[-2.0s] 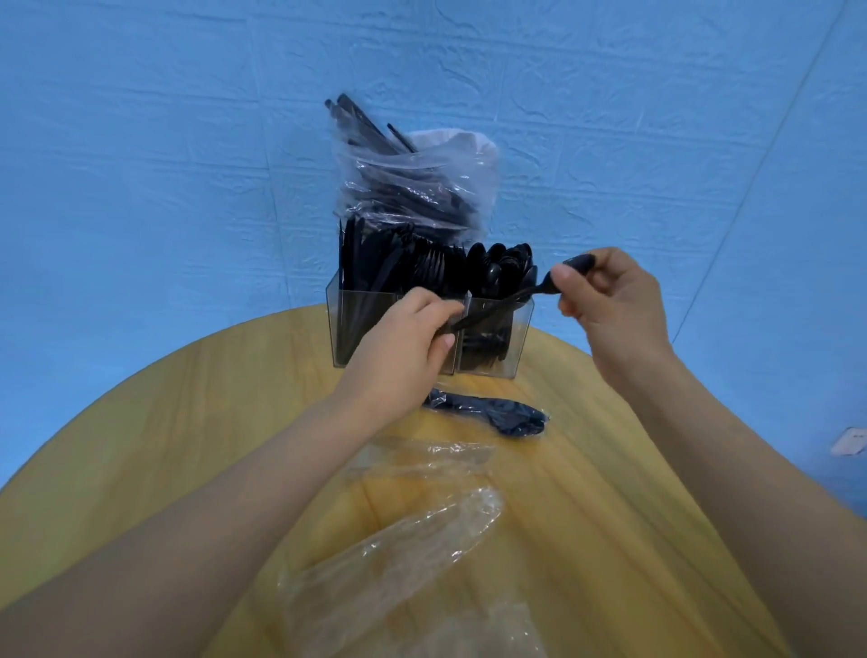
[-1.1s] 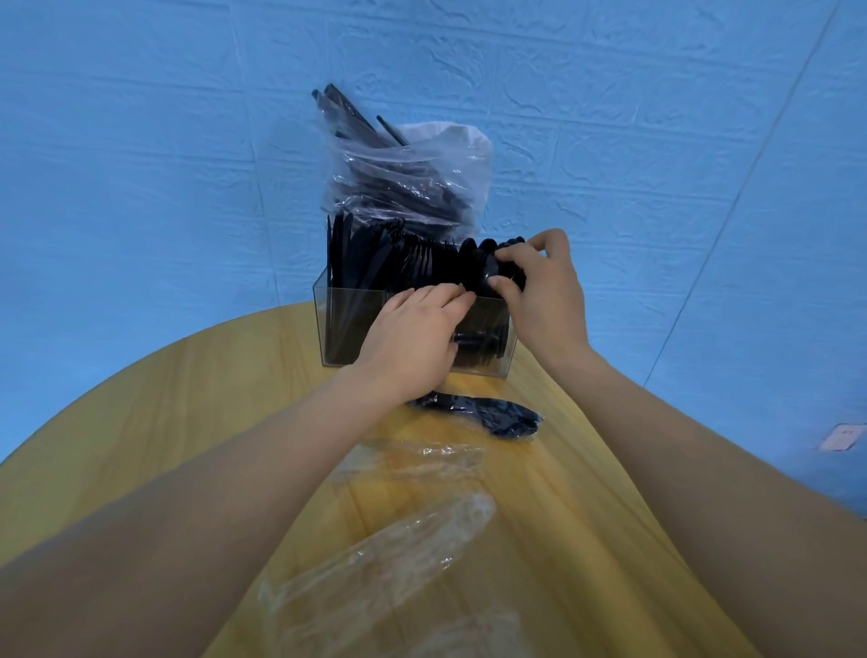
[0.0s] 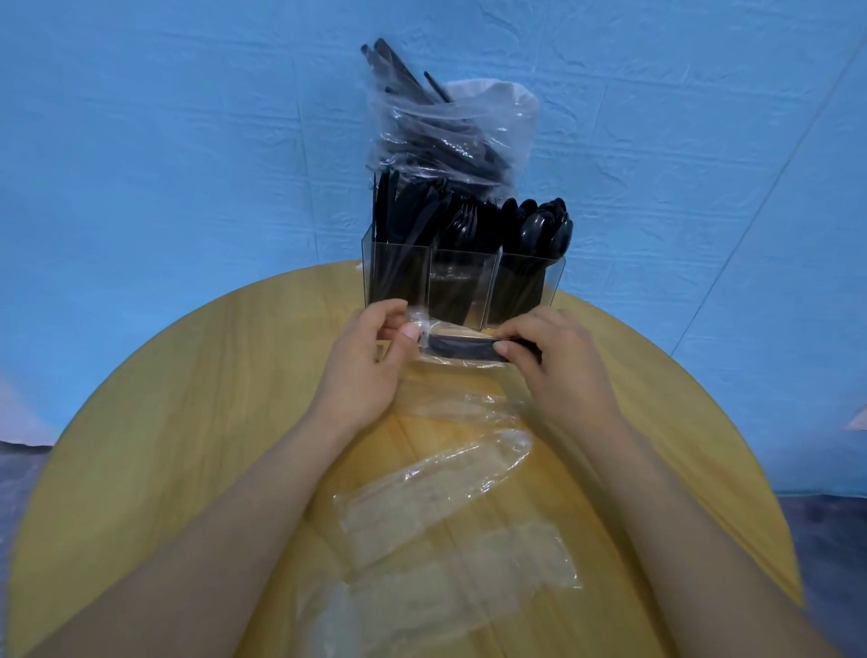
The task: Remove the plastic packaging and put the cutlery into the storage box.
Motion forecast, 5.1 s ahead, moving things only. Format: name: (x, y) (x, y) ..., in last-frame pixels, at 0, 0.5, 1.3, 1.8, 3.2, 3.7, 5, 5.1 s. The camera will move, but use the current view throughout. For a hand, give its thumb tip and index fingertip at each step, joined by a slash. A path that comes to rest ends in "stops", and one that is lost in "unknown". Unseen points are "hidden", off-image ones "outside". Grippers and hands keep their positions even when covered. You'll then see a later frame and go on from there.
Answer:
black plastic knife: (481, 349) (471, 365) (467, 350) (460, 353) (479, 345) (480, 345) (444, 335) (446, 335)
black plastic fork: (481, 350) (471, 366) (467, 352) (460, 355) (479, 346) (480, 347) (448, 342) (450, 341)
black plastic spoon: (481, 350) (471, 366) (467, 352) (460, 355) (479, 346) (480, 347) (444, 340) (446, 341)
clear plastic wrapper: (467, 345) (458, 361) (453, 337) (453, 346) (453, 325) (470, 334) (458, 331) (462, 330)
left hand: (411, 323)/(409, 300) (412, 325)/(414, 333) (433, 327)/(395, 332) (405, 314)/(386, 343) (377, 300)/(385, 317) (426, 324)/(430, 316) (402, 333)/(396, 326) (407, 335)/(401, 328)
right hand: (500, 339)/(493, 336) (488, 344)/(499, 362) (488, 330)/(497, 345) (481, 329)/(495, 346) (502, 329)/(509, 345) (506, 330)/(512, 343) (519, 327)/(521, 335) (530, 322)/(530, 329)

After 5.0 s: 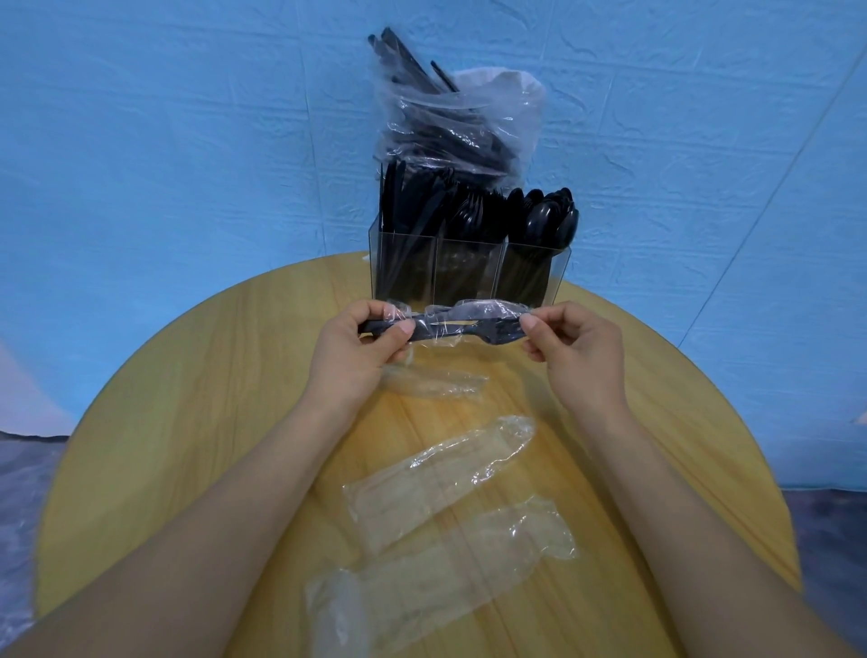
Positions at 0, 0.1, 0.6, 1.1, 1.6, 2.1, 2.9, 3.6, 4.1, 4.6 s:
black plastic knife: (450, 323) (451, 323) (449, 331) (450, 337) (431, 314) (457, 302) (522, 269) (421, 200) hidden hidden
black plastic fork: (454, 330) (455, 329) (452, 334) (450, 340) (431, 318) (453, 310) (443, 321) (351, 247) (384, 264) (440, 265)
black plastic spoon: (450, 328) (451, 329) (449, 334) (450, 340) (431, 318) (453, 310) (440, 323) (348, 253) (382, 267) (434, 271)
clear plastic wrapper: (463, 320) (467, 319) (468, 326) (475, 334) (535, 308) (492, 361) stops
black plastic cutlery set: hidden hidden hidden hidden hidden (476, 283) (499, 221) hidden hidden hidden
clear plastic wrapper: hidden hidden hidden hidden hidden (476, 283) (499, 221) hidden hidden hidden
wrapped black cutlery packet: hidden hidden hidden hidden hidden (507, 294) (542, 225) hidden hidden hidden
left hand: (409, 321)/(403, 314) (413, 323)/(407, 316) (433, 344)/(427, 336) (436, 343)/(436, 334) (409, 327)/(406, 307) (432, 323)/(430, 300) (412, 322)/(432, 318) (328, 276)/(341, 256) (358, 282)/(377, 262) (424, 279)/(433, 254)
right hand: (523, 316)/(526, 323) (534, 311)/(534, 318) (519, 319)/(519, 319) (528, 313)/(526, 315) (605, 305)/(607, 303) (535, 284)/(534, 275) (572, 238)/(563, 243) (431, 160)/(445, 134) (408, 204)/(395, 198) (461, 229)/(448, 245)

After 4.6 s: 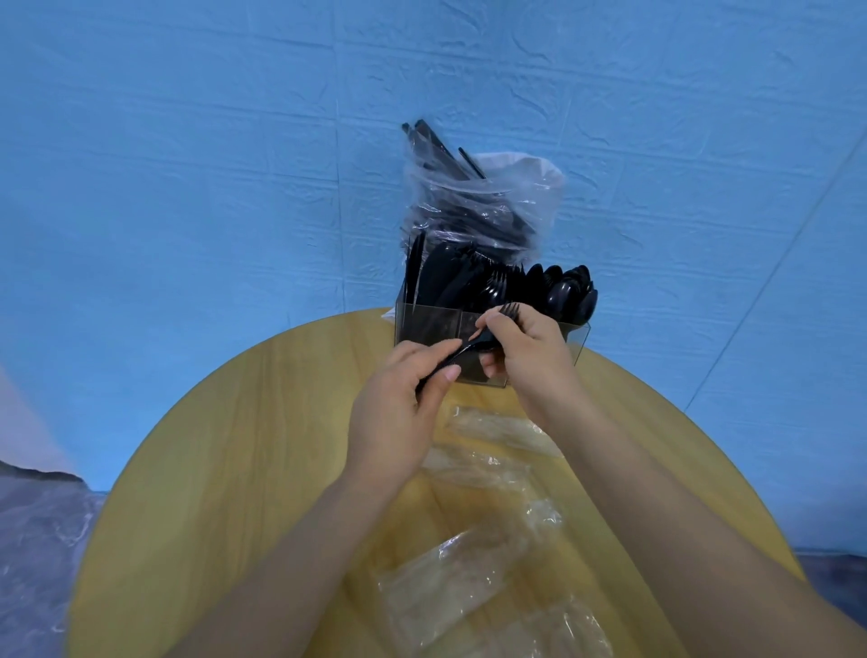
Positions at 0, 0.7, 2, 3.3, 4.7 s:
black plastic fork: (470, 347) (531, 303) hidden hidden hidden
black plastic spoon: (463, 353) (477, 329) (491, 317) (571, 306) hidden
left hand: (456, 363)/(463, 337) (455, 338)/(473, 332) (475, 330)/(492, 328) (547, 342)/(558, 300) (428, 184)/(421, 160)
right hand: (489, 311)/(477, 327) (556, 279)/(565, 294) (518, 294)/(517, 278) (578, 298)/(585, 291) (449, 171)/(458, 153)

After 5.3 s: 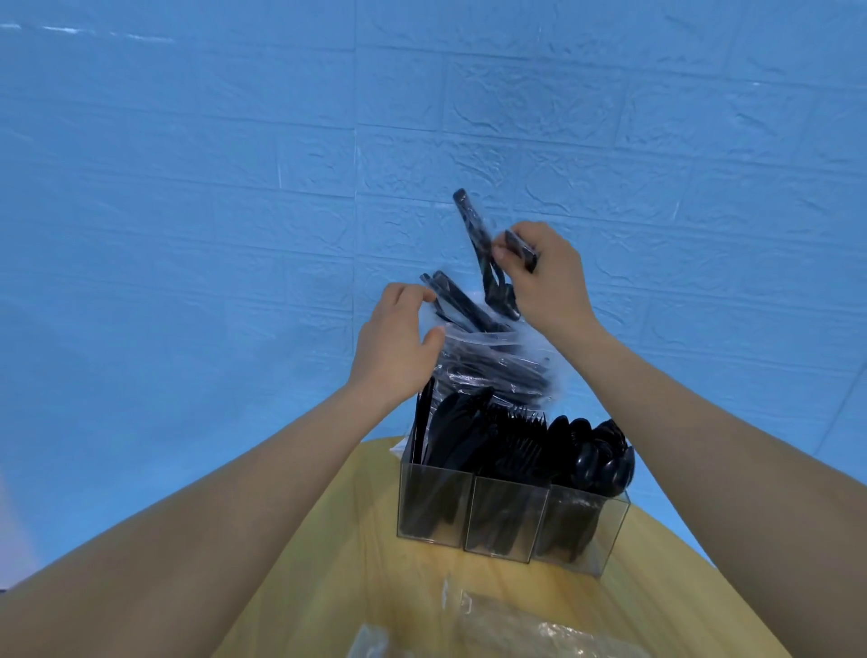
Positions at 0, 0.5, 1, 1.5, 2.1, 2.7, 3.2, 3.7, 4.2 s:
black plastic cutlery set: hidden (460, 423) outside outside outside outside outside outside outside
clear plastic wrapper: hidden (460, 423) outside outside outside outside outside outside outside
wrapped black cutlery packet: hidden (522, 455) outside outside stops
left hand: (439, 318)/(432, 288) (447, 395)/(407, 346) outside outside outside outside/(412, 621) (394, 650)/(401, 641) (396, 656)/(384, 645) (377, 655)/(378, 646)
right hand: (499, 245)/(495, 255) (494, 427)/(498, 436) outside outside outside outside outside outside outside

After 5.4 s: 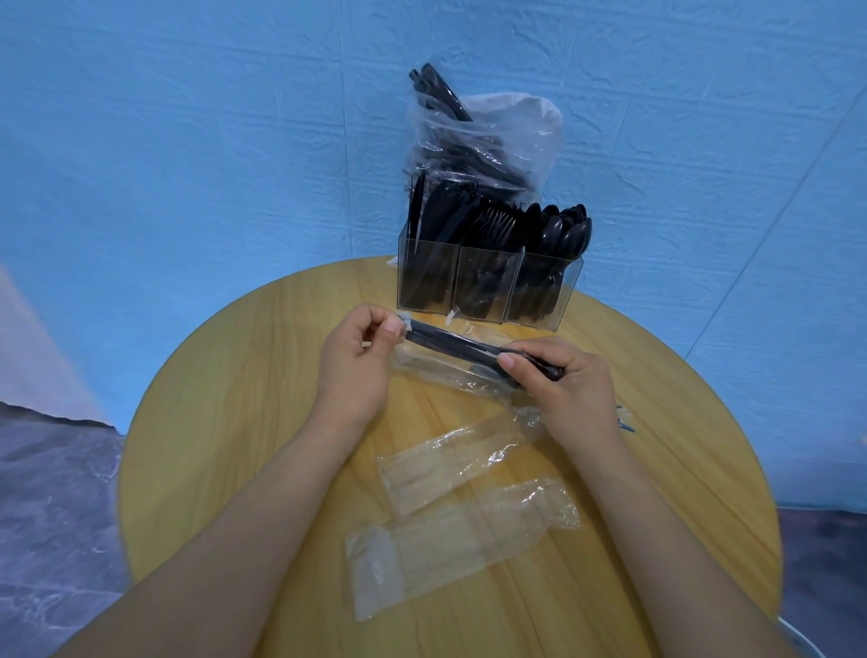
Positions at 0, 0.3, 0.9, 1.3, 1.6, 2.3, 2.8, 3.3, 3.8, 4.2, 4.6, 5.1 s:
black plastic cutlery set: (480, 353) (475, 350) (483, 357) (485, 353) (485, 352) (488, 358) (479, 359) (502, 348) (487, 353) (469, 341) (489, 333) (489, 335)
clear plastic wrapper: (480, 353) (475, 350) (483, 357) (485, 353) (485, 352) (488, 358) (472, 358) (496, 345) (488, 353) (475, 342) (508, 332) (495, 336)
left hand: (393, 316)/(404, 329) (384, 317)/(395, 323) (420, 332)/(405, 337) (404, 325)/(407, 337) (400, 322)/(405, 329) (404, 326)/(402, 348) (380, 309)/(387, 329) (414, 327)/(418, 321) (405, 328)/(415, 331) (397, 331)/(407, 332) (401, 326)/(409, 321) (411, 343)/(420, 318)
right hand: (499, 355)/(500, 346) (497, 353)/(498, 343) (501, 361)/(501, 347) (510, 354)/(509, 344) (512, 354)/(511, 344) (508, 359)/(506, 348) (510, 359)/(505, 351) (529, 350)/(543, 345) (528, 345)/(535, 335) (548, 343)/(551, 340) (600, 334)/(600, 337) (579, 338)/(583, 319)

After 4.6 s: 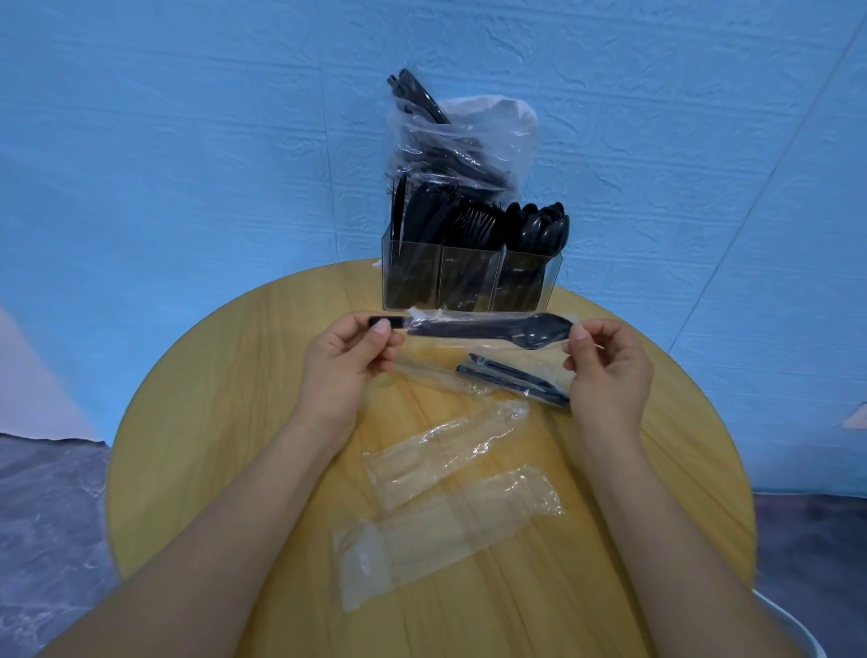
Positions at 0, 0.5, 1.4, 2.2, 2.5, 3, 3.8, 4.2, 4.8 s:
black plastic cutlery set: (470, 328) (471, 331) (452, 338) (459, 351) (448, 353) (438, 341) (455, 332) (461, 321) (429, 252)
clear plastic wrapper: (488, 327) (475, 331) (460, 338) (476, 346) (466, 349) (529, 329) (489, 343) stops
left hand: (384, 324)/(392, 320) (395, 342)/(403, 317) (408, 342)/(408, 332) (423, 358)/(429, 346) (422, 362)/(423, 348) (405, 349)/(408, 333) (417, 345)/(427, 325) (440, 341)/(456, 328) (414, 276)/(421, 295)
right hand: (578, 326)/(578, 329) (559, 331)/(561, 312) (535, 339)/(529, 328) (564, 327)/(561, 329) (534, 332)/(533, 334) (608, 323)/(605, 326) (504, 294)/(501, 290) (498, 269)/(496, 281) (455, 185)/(467, 208)

